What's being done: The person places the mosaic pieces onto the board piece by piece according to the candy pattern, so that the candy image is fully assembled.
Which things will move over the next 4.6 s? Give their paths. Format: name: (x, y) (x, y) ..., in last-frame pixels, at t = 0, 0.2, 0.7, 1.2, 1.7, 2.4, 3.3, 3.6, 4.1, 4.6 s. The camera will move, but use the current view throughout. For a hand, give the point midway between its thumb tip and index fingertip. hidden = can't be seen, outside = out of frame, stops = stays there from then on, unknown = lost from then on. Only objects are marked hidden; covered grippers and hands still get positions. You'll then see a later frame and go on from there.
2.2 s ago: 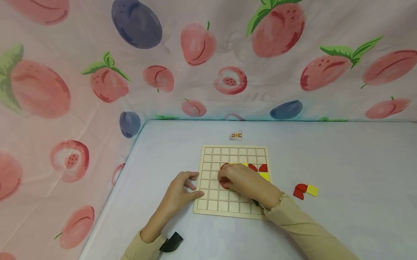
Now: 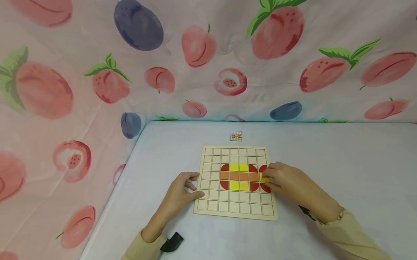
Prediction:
red quarter-circle tile: (301, 188) (301, 188) (301, 188) (301, 188) (299, 188) (294, 186) (262, 174) (252, 173) (242, 169) (234, 164)
right hand: (265, 183) (271, 184) (281, 186) (290, 194) (292, 194) (288, 193) (259, 180) (250, 177) (239, 172) (231, 169)

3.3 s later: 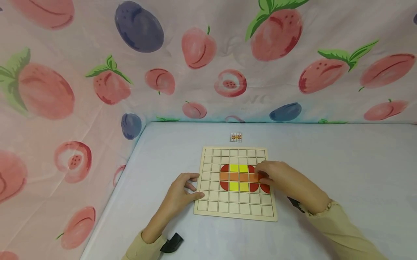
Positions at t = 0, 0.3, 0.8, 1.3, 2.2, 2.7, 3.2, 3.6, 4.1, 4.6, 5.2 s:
red quarter-circle tile: (262, 175) (252, 174) (242, 170) (233, 165) (217, 167) stops
right hand: (259, 181) (250, 178) (238, 172) (231, 170) (217, 168) (213, 167) (213, 167) (213, 167) (213, 167) (214, 167) (217, 166)

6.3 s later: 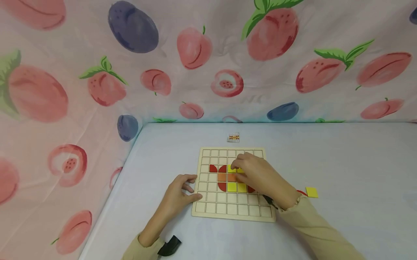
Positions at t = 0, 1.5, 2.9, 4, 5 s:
yellow square tile: (312, 192) hidden (311, 190) (315, 190) (297, 186)
right hand: (234, 173) (272, 182) (301, 194) (312, 193) (296, 186)

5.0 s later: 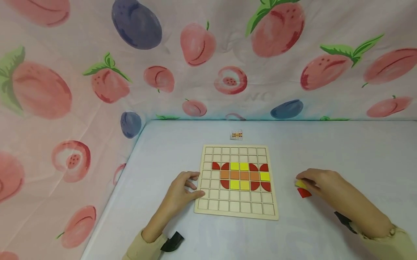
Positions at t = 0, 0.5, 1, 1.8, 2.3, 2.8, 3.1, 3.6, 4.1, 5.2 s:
yellow square tile: (301, 184) (286, 181) (270, 178) (249, 175) (236, 173) (227, 173) (223, 173) (218, 173) (215, 174) (215, 174)
right hand: (300, 184) (284, 181) (270, 178) (247, 176) (235, 172) (225, 172) (221, 171) (217, 169) (214, 172) (214, 175)

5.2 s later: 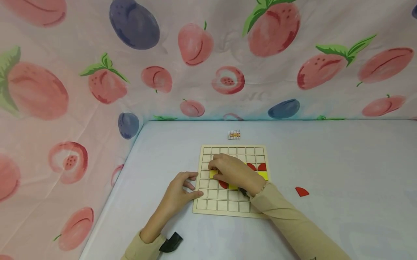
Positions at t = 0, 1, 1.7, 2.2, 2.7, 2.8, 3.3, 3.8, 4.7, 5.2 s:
right hand: (213, 175) (226, 175) (243, 178) (257, 182) (271, 184) (274, 185) (288, 194) (297, 198) (297, 194) (295, 194)

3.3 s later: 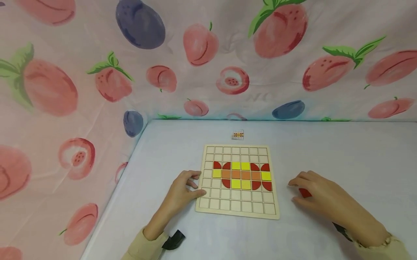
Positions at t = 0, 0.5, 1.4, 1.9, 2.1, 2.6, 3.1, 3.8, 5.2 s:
red quarter-circle tile: (305, 193) (305, 193) (303, 192) (300, 191) (295, 190) (281, 187) (266, 184) (243, 181) (217, 180)
right hand: (291, 195) (300, 199) (300, 195) (298, 195) (293, 194) (281, 190) (267, 187) (243, 184) (217, 181)

